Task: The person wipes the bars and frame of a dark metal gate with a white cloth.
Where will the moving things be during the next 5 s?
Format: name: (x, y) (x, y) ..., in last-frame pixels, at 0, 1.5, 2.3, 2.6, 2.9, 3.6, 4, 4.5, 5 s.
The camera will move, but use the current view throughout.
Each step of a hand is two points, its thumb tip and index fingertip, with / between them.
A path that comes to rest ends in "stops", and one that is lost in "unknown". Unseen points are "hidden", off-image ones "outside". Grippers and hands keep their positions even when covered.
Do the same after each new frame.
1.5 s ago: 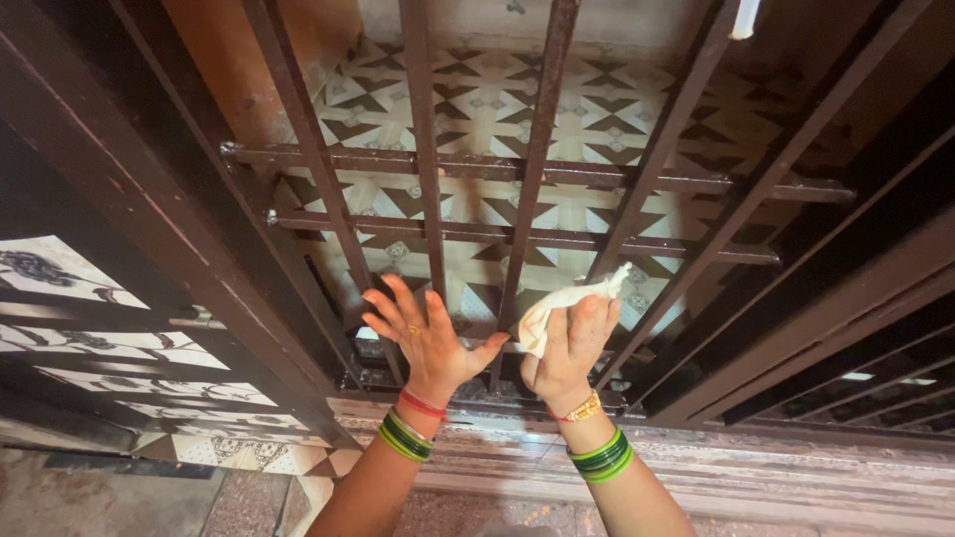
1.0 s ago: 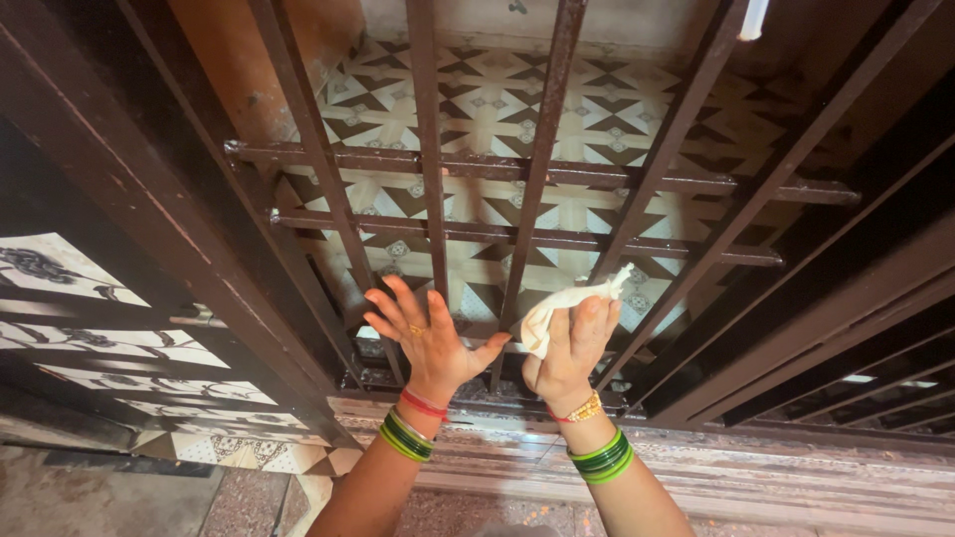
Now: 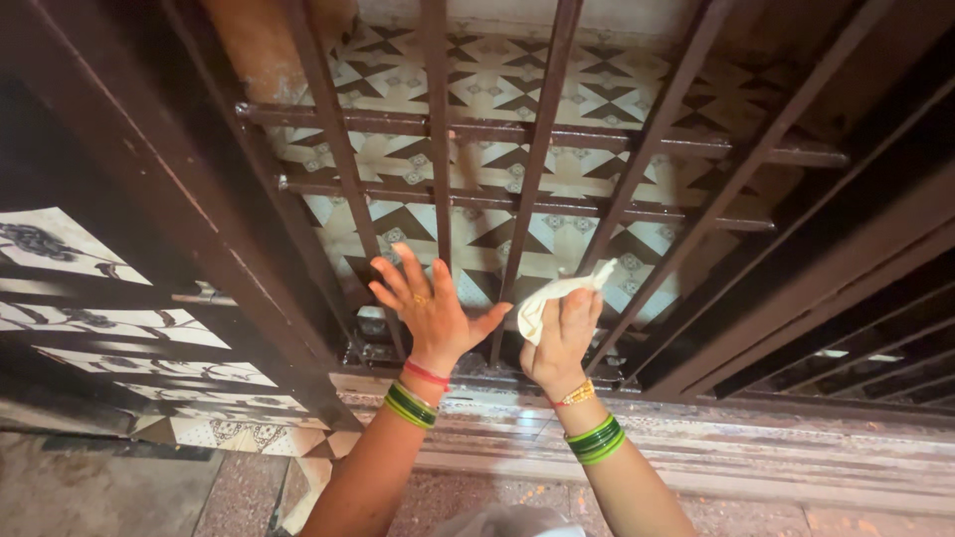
white cloth: (560, 295) (590, 387) (624, 390) (594, 371) (592, 377) (659, 269) (629, 304) (605, 385) (763, 280)
left hand: (510, 301)/(432, 260) (418, 336)/(373, 305) (397, 335)/(373, 299) (397, 335)/(373, 300) (400, 338)/(376, 304) (397, 336)/(380, 305) (400, 334)/(381, 302) (408, 339)/(377, 306) (413, 333)/(396, 291)
right hand: (537, 322)/(550, 293) (573, 426)/(586, 384) (614, 406)/(622, 377) (582, 391)/(581, 355) (581, 412)/(586, 370) (701, 240)/(680, 233) (638, 294)/(628, 279) (613, 378)/(604, 349) (725, 300)/(790, 262)

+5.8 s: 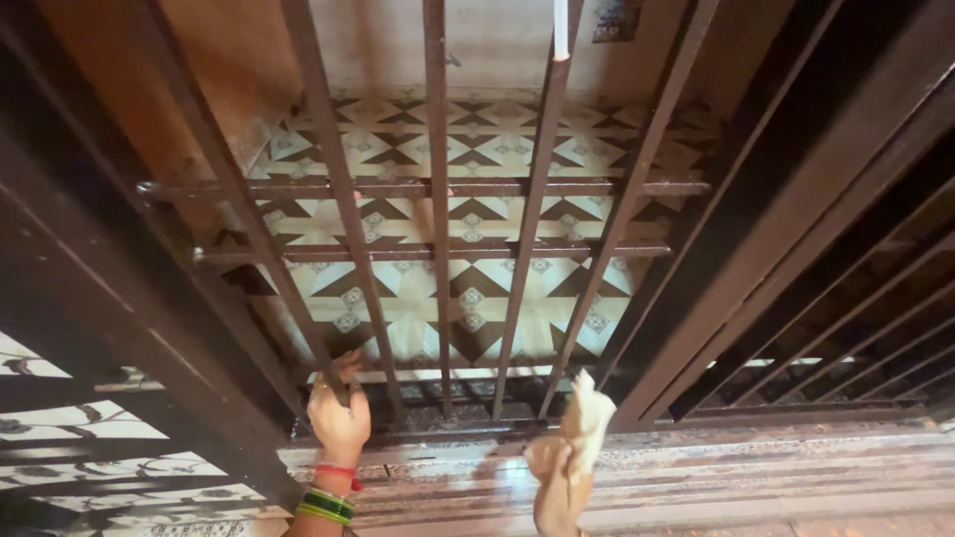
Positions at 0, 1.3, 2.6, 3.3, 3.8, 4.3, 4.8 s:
white cloth: (589, 418) (580, 305) (531, 421) (552, 325) (539, 425) (673, 215) (585, 400)
right hand: (566, 432)/(559, 422) (527, 378)/(584, 320) (542, 447)/(562, 410) (523, 363)/(545, 326) (573, 432)/(565, 397) (663, 240)/(641, 252) (556, 415)/(583, 389)

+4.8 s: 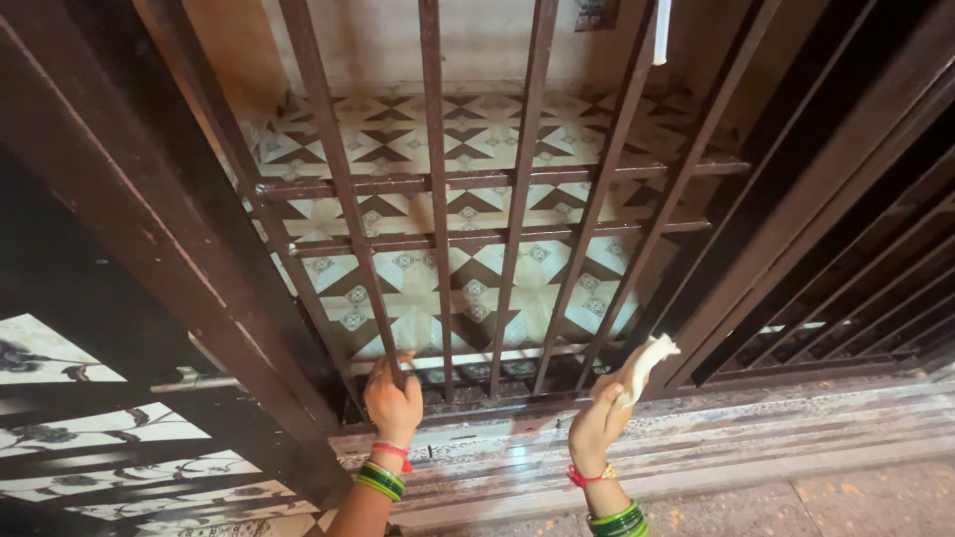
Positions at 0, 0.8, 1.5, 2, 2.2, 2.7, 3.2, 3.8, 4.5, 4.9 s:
white cloth: (645, 365) (552, 285) (535, 399) (658, 241) (512, 188) (501, 275) (488, 354) (493, 395) (528, 385) (447, 185)
right hand: (619, 381)/(639, 357) (532, 335)/(542, 284) (555, 401)/(553, 378) (595, 308)/(614, 262) (510, 238)/(518, 179) (494, 311)/(503, 263) (490, 389)/(491, 349) (500, 429)/(490, 386) (557, 420)/(551, 360) (466, 257)/(477, 211)

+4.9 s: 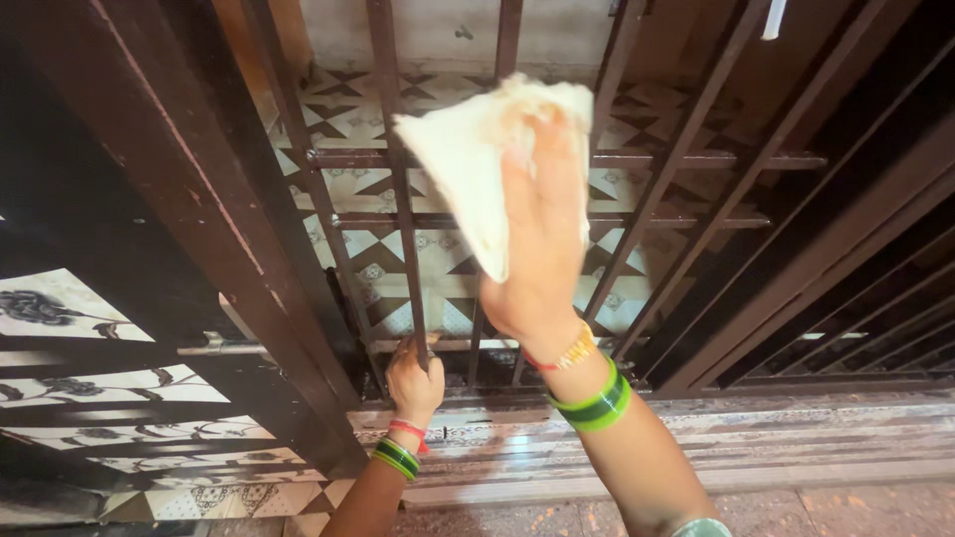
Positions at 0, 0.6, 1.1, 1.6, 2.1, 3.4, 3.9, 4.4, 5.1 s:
white cloth: (492, 161) (475, 343) (481, 385) (407, 407) (409, 210) (415, 185) (419, 249) (431, 338) (423, 220)
left hand: (430, 355)/(435, 336) (438, 370)/(419, 321) (443, 376)/(407, 323) (432, 433)/(442, 402) (407, 254)/(364, 215) (435, 210)/(410, 158) (444, 278)/(423, 243) (449, 358)/(431, 328) (442, 252)/(411, 207)
right hand: (505, 238)/(524, 190) (467, 376)/(462, 336) (490, 410)/(478, 377) (481, 485)/(434, 429) (603, 302)/(694, 270) (581, 293)/(683, 257) (582, 294)/(683, 258) (581, 296)/(680, 260) (579, 286)/(675, 263)

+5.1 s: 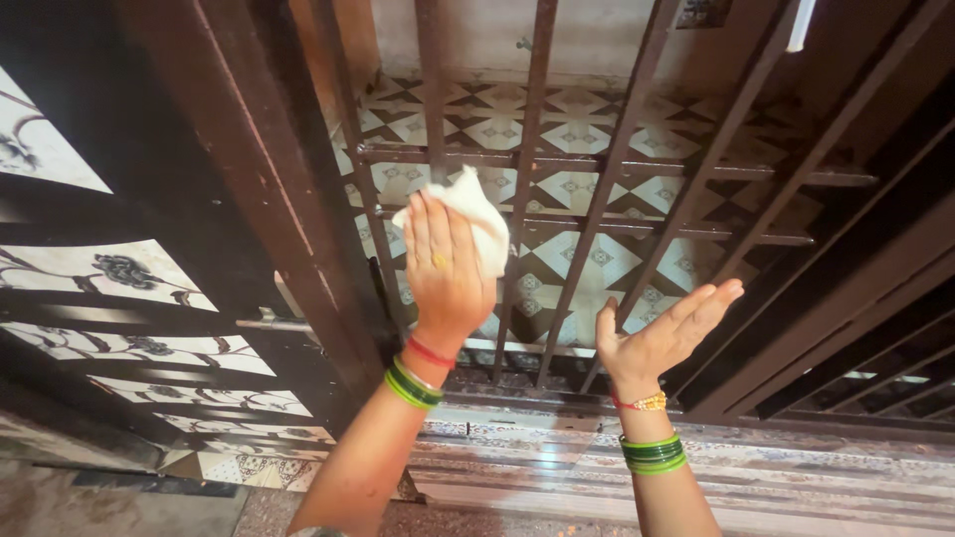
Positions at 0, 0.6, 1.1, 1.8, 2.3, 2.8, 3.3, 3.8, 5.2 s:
white cloth: (463, 221) (463, 305) (465, 377) (449, 340) (524, 292) (514, 340) (562, 464) (623, 485) (567, 446)
left hand: (478, 252)/(452, 208) (479, 321)/(463, 294) (479, 405)/(473, 368) (468, 395)/(472, 337) (549, 291)/(546, 244) (539, 359)/(535, 313) (585, 445)/(601, 382) (554, 462)/(549, 431) (513, 423)/(518, 408)
right hand: (613, 298)/(714, 282) (614, 301)/(682, 271) (617, 302)/(674, 272) (621, 306)/(665, 274) (618, 310)/(653, 290) (627, 311)/(650, 303) (534, 481)/(547, 447) (572, 464)/(593, 421) (623, 430)/(625, 404)

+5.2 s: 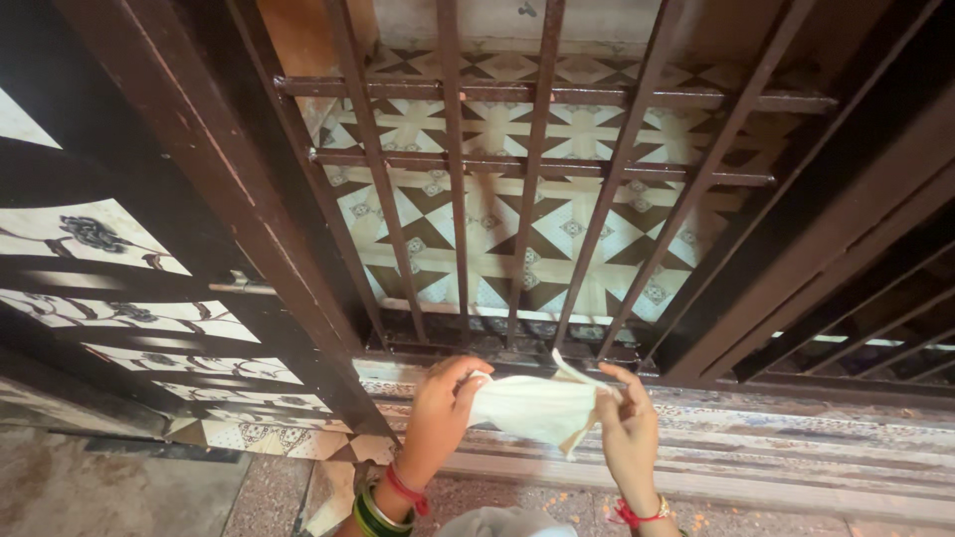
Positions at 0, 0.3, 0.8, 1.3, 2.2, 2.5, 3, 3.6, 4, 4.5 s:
white cloth: (537, 407) (533, 403) (544, 412) (513, 403) (498, 400) (480, 418) (469, 431) (341, 161) (372, 223) (403, 320)
left hand: (481, 381)/(487, 367) (476, 392)/(479, 366) (459, 366)/(450, 350) (446, 385)/(495, 376) (493, 418)/(491, 381) (472, 414)/(470, 400) (462, 436)/(476, 415) (372, 186)/(336, 138) (412, 240)/(386, 201) (432, 324)/(418, 297)
right hand: (598, 395)/(602, 368) (585, 406)/(588, 372) (585, 388)/(577, 388) (488, 450)/(485, 439) (518, 380)/(523, 370) (482, 403)/(480, 377) (468, 395)/(459, 383) (646, 255)/(659, 213) (656, 267)/(647, 244) (656, 268)/(649, 254)

